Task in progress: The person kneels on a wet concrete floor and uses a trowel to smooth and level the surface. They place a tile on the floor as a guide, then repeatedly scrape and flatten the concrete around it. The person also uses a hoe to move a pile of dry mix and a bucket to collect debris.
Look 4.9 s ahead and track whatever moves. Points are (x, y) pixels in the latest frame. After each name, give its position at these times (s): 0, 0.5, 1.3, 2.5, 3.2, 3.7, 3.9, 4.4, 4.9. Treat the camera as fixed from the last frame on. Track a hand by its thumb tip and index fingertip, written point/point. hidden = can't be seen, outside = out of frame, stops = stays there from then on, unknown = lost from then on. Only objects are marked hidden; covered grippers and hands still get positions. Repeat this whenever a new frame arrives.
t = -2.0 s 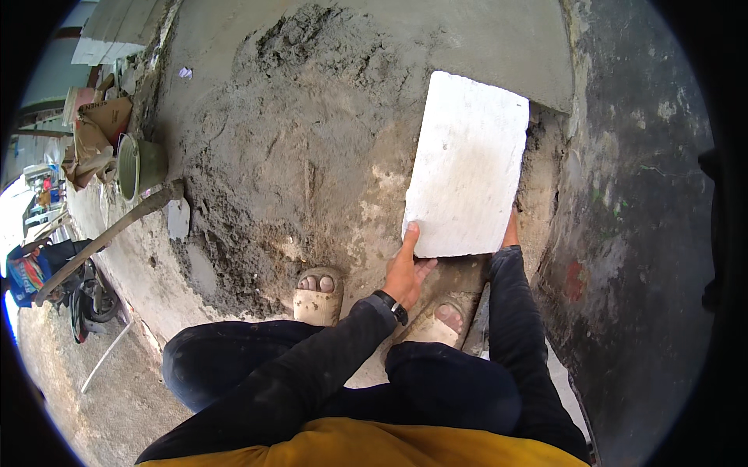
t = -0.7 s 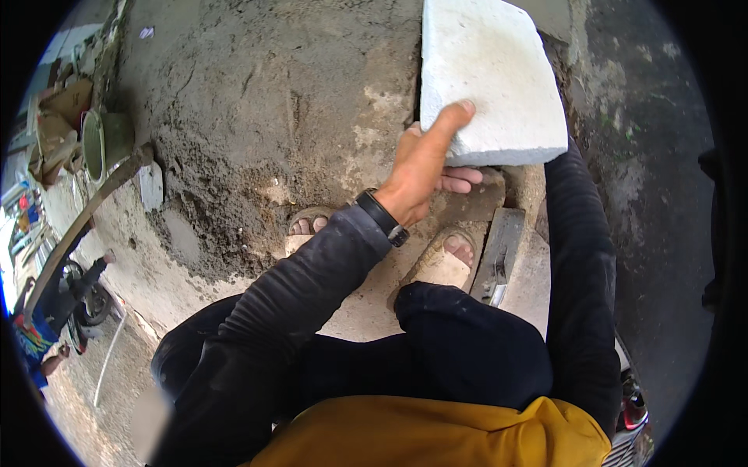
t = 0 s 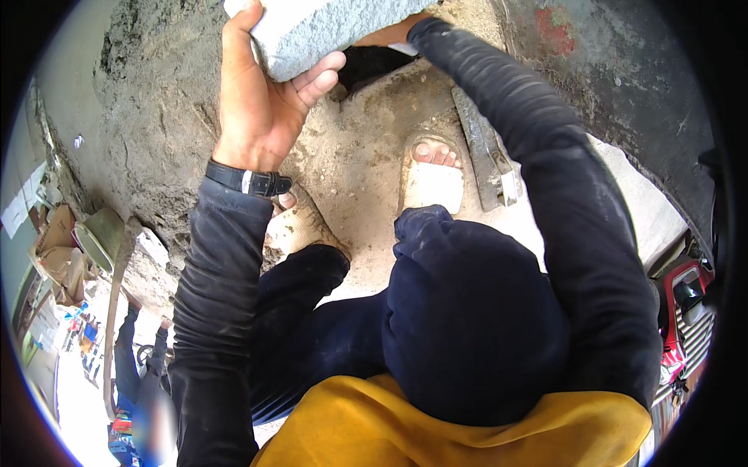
large white rectangular block slab: (327, 26) (331, 12) outside outside outside outside outside outside outside
rectangular steel trowel with white handle: (485, 149) (485, 149) (485, 149) (485, 149) (485, 149) (485, 149) (490, 150) (526, 6) outside
left hand: (254, 9)/(296, 20) (268, 31)/(316, 45) (317, 71)/(341, 76) (342, 49)/(288, 30) (336, 1)/outside (338, 6)/outside (331, 10)/outside (341, 0)/outside (334, 5)/outside

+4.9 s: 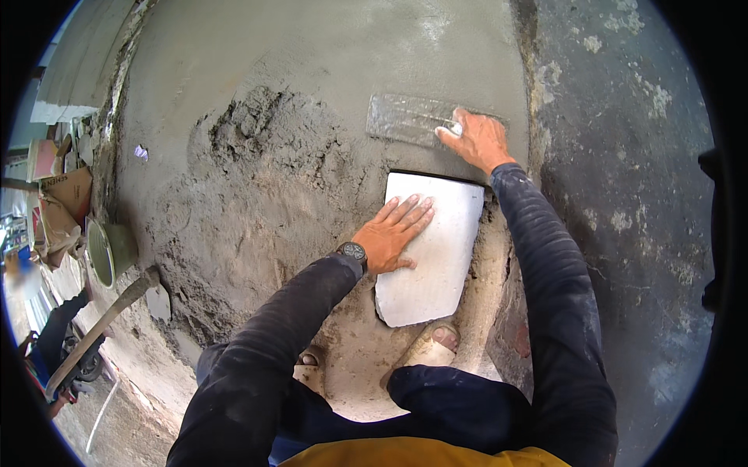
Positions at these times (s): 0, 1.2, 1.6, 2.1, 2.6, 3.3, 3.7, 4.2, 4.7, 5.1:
rectangular steel trowel with white handle: (432, 123) (430, 113) (477, 84) (434, 120) (384, 93) (352, 121) (511, 318) (446, 390) (473, 379) (473, 379)
left hand: (416, 267)/(431, 212) (418, 265)/(433, 212) (403, 279)/(427, 211) (400, 283)/(426, 214) (402, 281)/(435, 212) (405, 276)/(432, 208) (390, 268)/(420, 197) (385, 257)/(416, 188) (394, 253)/(418, 196) (386, 253)/(410, 194)
right hand: (440, 132)/(458, 122) (440, 124)/(461, 113) (492, 102)/(512, 99) (443, 121)/(459, 105) (391, 103)/(411, 92) (363, 135)/(390, 107) (490, 347)/(497, 344) (445, 399)/(453, 401) (461, 289)/(458, 286) (463, 284)/(445, 282)

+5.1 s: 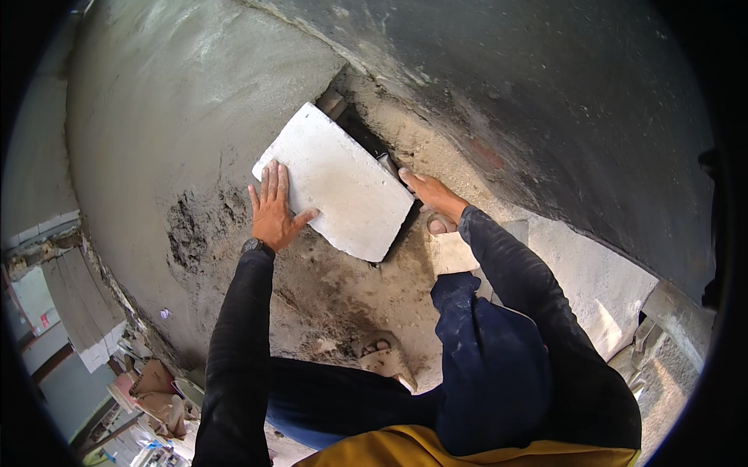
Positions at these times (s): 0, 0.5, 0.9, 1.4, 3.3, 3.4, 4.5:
left hand: (320, 215)/(285, 165) (332, 198)/(301, 156) (282, 321)/(271, 306) (310, 427)/(280, 394) (113, 427)/(121, 422) (112, 420)/(120, 415) (124, 422)/(132, 415)
right hand: (403, 172)/(408, 184) (410, 174)/(412, 175) (406, 157)/(412, 157) (438, 137)/(448, 136) (100, 346)/(98, 326) (106, 346)/(103, 328) (73, 360)/(75, 339)

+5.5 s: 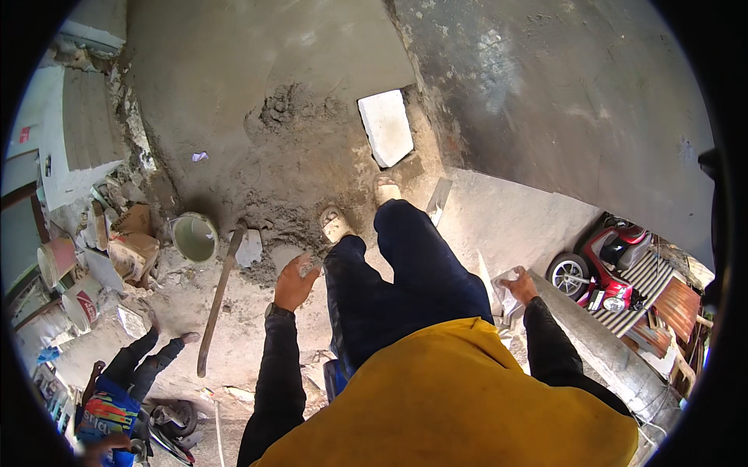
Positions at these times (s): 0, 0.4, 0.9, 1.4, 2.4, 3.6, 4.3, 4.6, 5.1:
large white rectangular block slab: (386, 127) (386, 127) (376, 123) stops
small white block fragment: (505, 288) (492, 221) (439, 177) (433, 165) (415, 140) stops
left hand: (317, 269)/(307, 255) (367, 223)/(365, 193) (414, 142)/(410, 137) (409, 143)/(403, 140) (410, 136)/(408, 129) (405, 132)/(403, 126) (403, 129)/(396, 128) stops
right hand: (498, 282)/(515, 270) (483, 219)/(490, 206) (438, 179)/(442, 175) (432, 166)/(435, 162) (412, 141)/(415, 134) (416, 136)/(421, 136) (414, 139)/(421, 143) stops

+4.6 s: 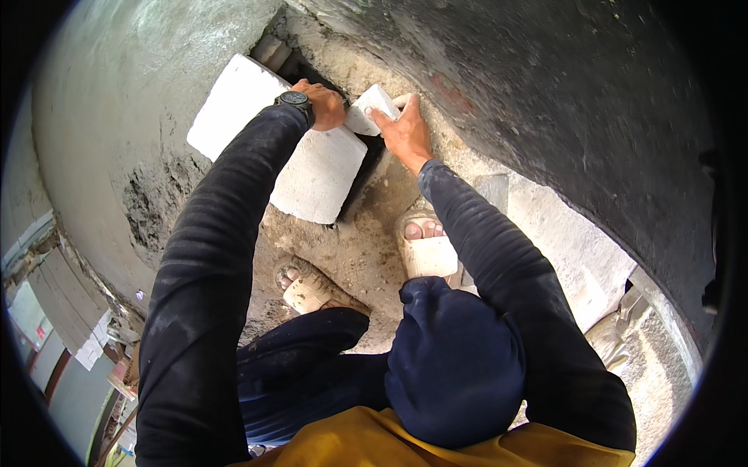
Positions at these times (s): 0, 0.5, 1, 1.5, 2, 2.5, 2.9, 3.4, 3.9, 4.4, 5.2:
rectangular steel trowel with white handle: (490, 198) (490, 198) (490, 198) (490, 198) (490, 198) (426, 199) (371, 201) (301, 364) (252, 287) (260, 245) (258, 242)
small white block fragment: (372, 110) (370, 117) (371, 125) (374, 124) (380, 125) stops
left hand: (334, 110)/(326, 113) (336, 112)/(328, 112) (338, 113)/(332, 111) (341, 132)/(338, 111) (281, 309)/(278, 289) (358, 373)/(368, 374) (319, 374)/(330, 370) (321, 442)/(317, 428) (325, 422)/(311, 410) (321, 406)/(312, 397) (330, 391)/(321, 380)
right hand: (372, 112)/(399, 107) (375, 123)/(399, 107) (377, 126)/(400, 116) (387, 130)/(405, 126) (457, 241)/(468, 221) (466, 228)/(472, 209) (387, 227)/(391, 208) (303, 368)/(308, 351) (249, 287)/(264, 264) (256, 249)/(277, 213) (263, 248)/(278, 213)

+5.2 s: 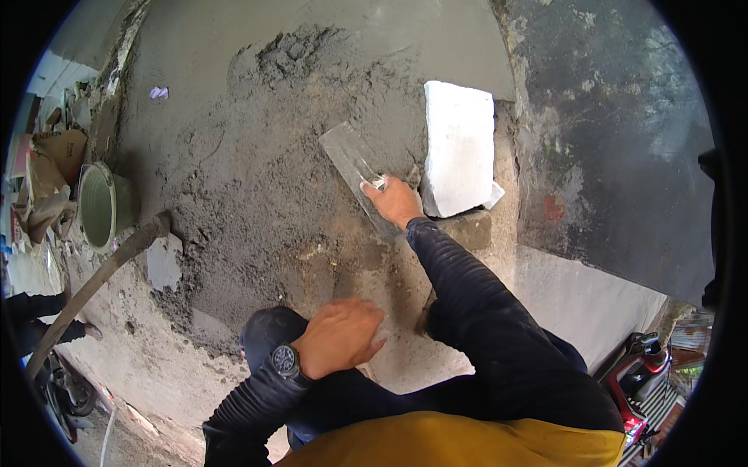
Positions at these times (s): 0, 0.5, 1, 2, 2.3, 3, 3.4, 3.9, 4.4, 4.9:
rectangular steel trowel with white handle: (361, 179) (344, 251) (267, 358) (308, 178) (340, 175) (313, 91) (355, 57) (380, 30) (400, 60) (397, 126)
left hand: (382, 339)/(371, 325) (379, 358)/(370, 344) (351, 390)/(342, 385) (351, 370)/(339, 359) (339, 332)/(328, 324) (282, 296)/(281, 295) (261, 296)/(260, 293) (218, 313)/(220, 306) (232, 316)/(219, 301) (232, 315)/(217, 297)
right hand: (366, 186)/(388, 179) (351, 272)/(364, 273) (283, 357)/(294, 344) (315, 164)/(336, 169) (350, 191)/(362, 171) (321, 89)/(338, 93) (352, 52)/(372, 51) (369, 29)/(383, 42) (390, 57)/(396, 70) (394, 126)/(412, 139)

